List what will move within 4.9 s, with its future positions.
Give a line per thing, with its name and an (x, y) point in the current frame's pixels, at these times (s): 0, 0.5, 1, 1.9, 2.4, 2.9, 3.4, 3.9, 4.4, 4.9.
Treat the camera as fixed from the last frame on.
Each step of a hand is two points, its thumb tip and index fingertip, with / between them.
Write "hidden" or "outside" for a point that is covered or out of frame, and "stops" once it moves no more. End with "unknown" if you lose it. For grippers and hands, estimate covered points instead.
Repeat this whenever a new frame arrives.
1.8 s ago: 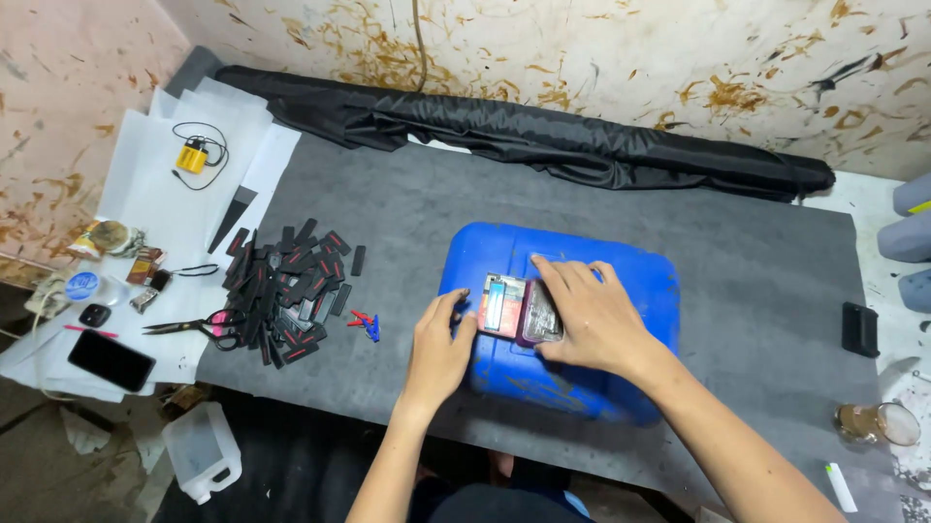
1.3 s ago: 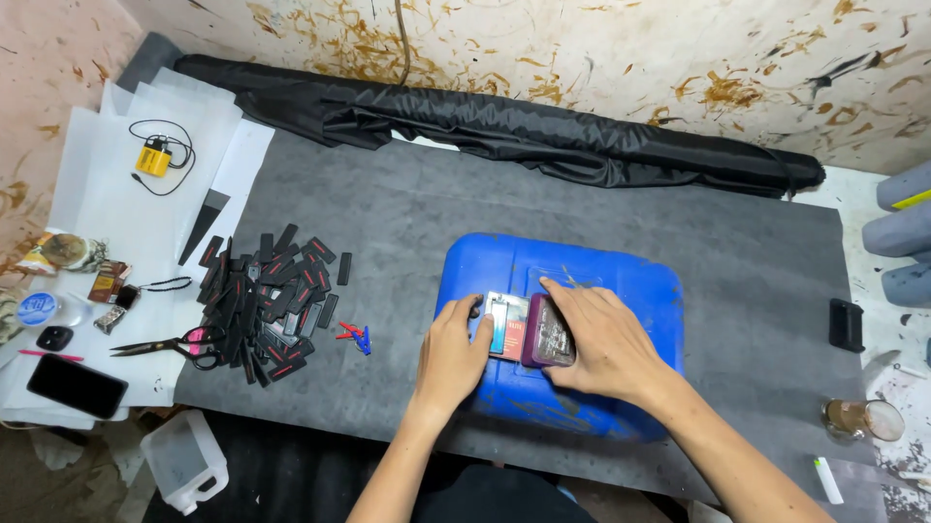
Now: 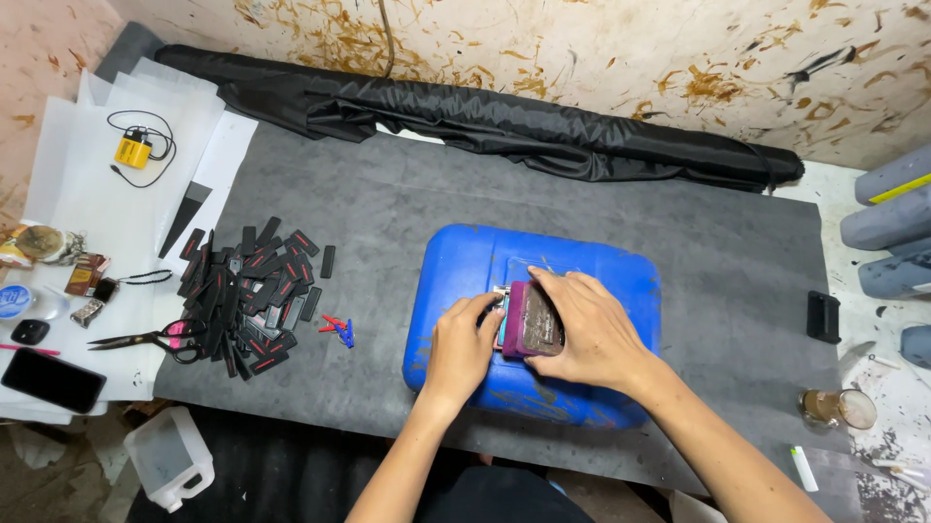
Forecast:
black label with red lettering: hidden hidden hidden hidden hidden (346, 329) (464, 305) stops
black label with red lettering: hidden hidden hidden hidden hidden (327, 331) (426, 306) (453, 279) (460, 302) (459, 314)
black label with red lettering: hidden hidden hidden hidden hidden (327, 334) (424, 309) (451, 280) (460, 315) (449, 322)
left hand: (500, 311)/(501, 297) (476, 309)/(489, 288) (470, 323)/(472, 297) (296, 356)/(287, 345) (293, 298)/(271, 291) (335, 336)/(343, 327) (432, 311)/(438, 312) (446, 294)/(445, 265) (452, 323)/(446, 297) (438, 329)/(432, 317)
right hand: (535, 354)/(533, 267) (620, 332)/(650, 258) (587, 385)/(638, 308) (339, 454)/(331, 448) (378, 441)/(376, 434) (367, 426)/(364, 421) (403, 461)/(399, 452) (433, 488)/(423, 469) (444, 487)/(432, 467) (483, 463)/(477, 443)

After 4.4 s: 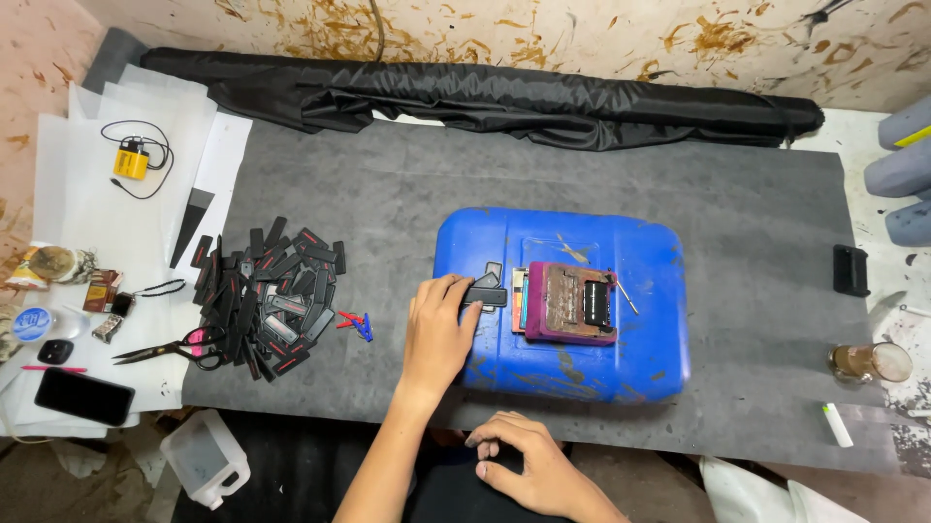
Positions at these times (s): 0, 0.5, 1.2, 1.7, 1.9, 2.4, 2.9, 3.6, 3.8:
black label with red lettering: (486, 296) (477, 305) (630, 378) (639, 386) (647, 392) (666, 350) (630, 290) (613, 292) (618, 292)
left hand: (478, 305)/(469, 280) (466, 313)/(458, 301) (617, 399)/(611, 367) (646, 408)/(632, 372) (632, 398)/(628, 386) (583, 378)/(578, 345) (496, 327)/(498, 318) (492, 318)/(497, 310) (489, 315)/(495, 308)
right hand: (487, 469)/(473, 451) (525, 443)/(517, 424) (626, 392)/(614, 393) (651, 407)/(643, 395) (656, 400)/(649, 386) (651, 360)/(651, 353) (622, 291)/(624, 295) (604, 295)/(610, 296) (606, 296)/(613, 298)

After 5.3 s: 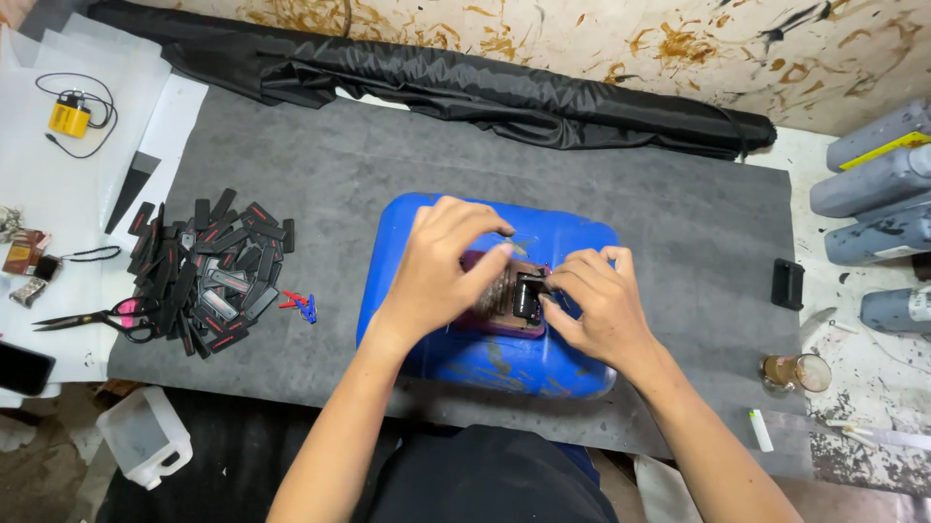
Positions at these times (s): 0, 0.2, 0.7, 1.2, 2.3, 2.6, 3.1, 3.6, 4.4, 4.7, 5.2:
black label with red lettering: (544, 283) (539, 282) (530, 286) (549, 294) (564, 296) (613, 329) (616, 351) (553, 373) (571, 342) (553, 280) (535, 277)
left hand: (511, 248)/(512, 233) (459, 245)/(465, 240) (426, 286)/(434, 284) (423, 295)/(429, 293) (423, 299)/(429, 296) (440, 302)/(449, 296) (534, 321)/(545, 308) (548, 380)/(542, 358) (545, 377)/(542, 339) (445, 336)/(449, 315) (421, 341)/(422, 324)
right hand: (536, 290)/(547, 289) (533, 289)/(543, 288) (532, 290)/(540, 285) (552, 289)/(562, 291) (566, 294)/(582, 299) (615, 339)/(603, 352) (623, 361)/(612, 371) (560, 401)/(565, 388) (563, 362)/(566, 357) (543, 284)/(548, 288) (525, 282)/(533, 286)

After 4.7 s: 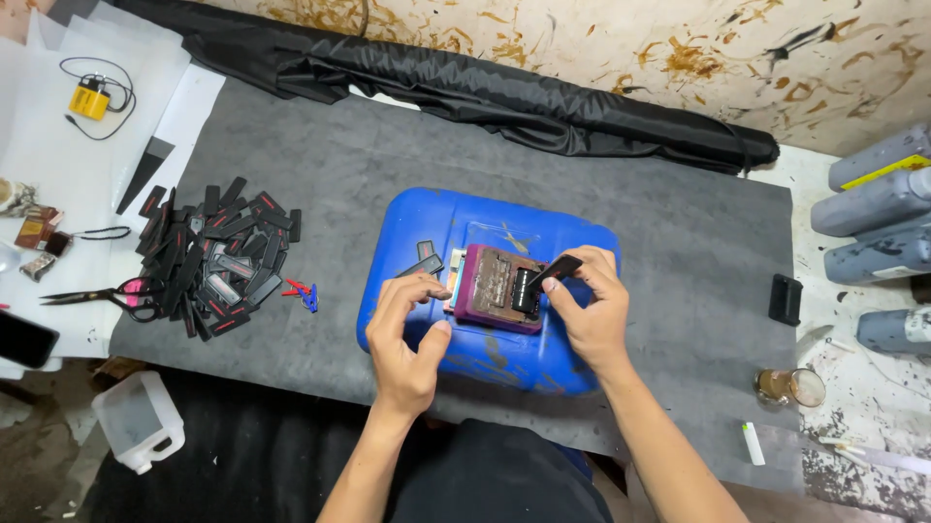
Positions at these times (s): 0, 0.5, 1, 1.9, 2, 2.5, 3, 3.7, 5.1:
black label with red lettering: (554, 273) (537, 270) (541, 276) (531, 276) (534, 277) (559, 291) (561, 291) (586, 313) (606, 381)
left hand: (446, 317)/(452, 298) (422, 323)/(424, 306) (422, 317)/(419, 292) (435, 315)/(430, 287) (437, 314)/(430, 287) (437, 315)/(431, 289) (436, 317)/(429, 293) (436, 320)/(433, 298) (528, 366)/(534, 334)
right hand: (544, 276)/(548, 281) (527, 275)/(534, 279) (529, 278)/(541, 283) (525, 280)/(541, 280) (530, 280)/(544, 280) (557, 290)/(570, 292) (559, 291)/(576, 292) (580, 328)/(586, 334) (614, 386)/(592, 394)

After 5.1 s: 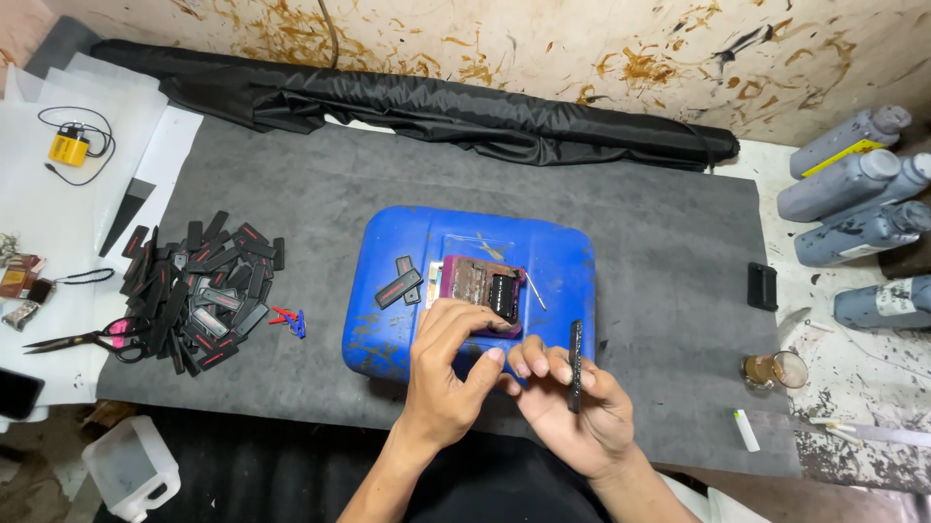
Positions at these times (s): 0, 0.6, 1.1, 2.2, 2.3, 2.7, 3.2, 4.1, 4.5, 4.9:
black label with red lettering: (576, 366) (565, 365) (506, 370) (516, 376) (516, 377) (523, 377) (524, 355) (466, 329) stops
thin metal stick: (535, 291) (535, 291) (535, 291) (535, 291) (535, 291) (535, 291) (535, 291) (533, 286) (551, 285) (545, 315)
left hand: (501, 358)/(505, 328) (485, 355)/(488, 328) (507, 389)/(504, 365) (507, 388)/(503, 364) (506, 389)/(502, 365) (514, 390)/(510, 369) (513, 376)/(503, 356) (460, 345)/(454, 333) stops
right hand: (584, 370)/(564, 380) (567, 372)/(556, 375) (511, 398)/(520, 388) (528, 391)/(535, 378) (528, 392)/(536, 378) (531, 391)/(537, 378) (518, 370)/(524, 360) (542, 303)/(549, 293) (555, 296)/(561, 299) (549, 329)/(545, 318)

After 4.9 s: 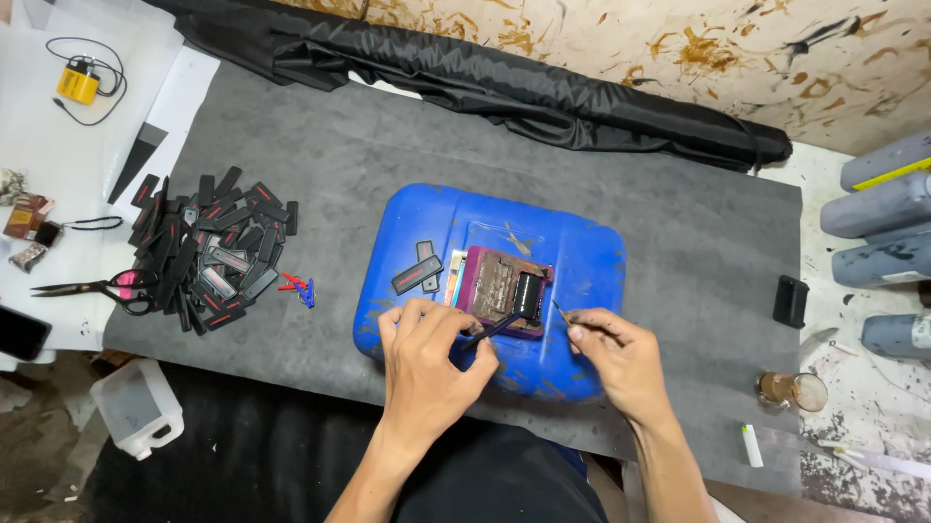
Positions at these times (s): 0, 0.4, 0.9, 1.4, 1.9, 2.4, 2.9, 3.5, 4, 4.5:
black label with red lettering: (492, 328) (493, 325) (514, 333) stops
thin metal stick: (570, 320) (565, 314) (546, 341) (551, 345) (552, 343) (550, 345) (544, 347) (556, 337) (542, 345) (549, 341)
left hand: (485, 343)/(475, 331) (487, 338)/(476, 325) (509, 346)/(497, 336) stops
right hand: (573, 335)/(569, 322) (569, 324)/(564, 308) (544, 356)/(550, 342) (547, 355)/(553, 344) (554, 353)/(560, 346) (552, 354)/(556, 348) (546, 355)/(551, 347) (559, 344)/(564, 338) (547, 353)/(554, 346) (555, 351)/(560, 344)

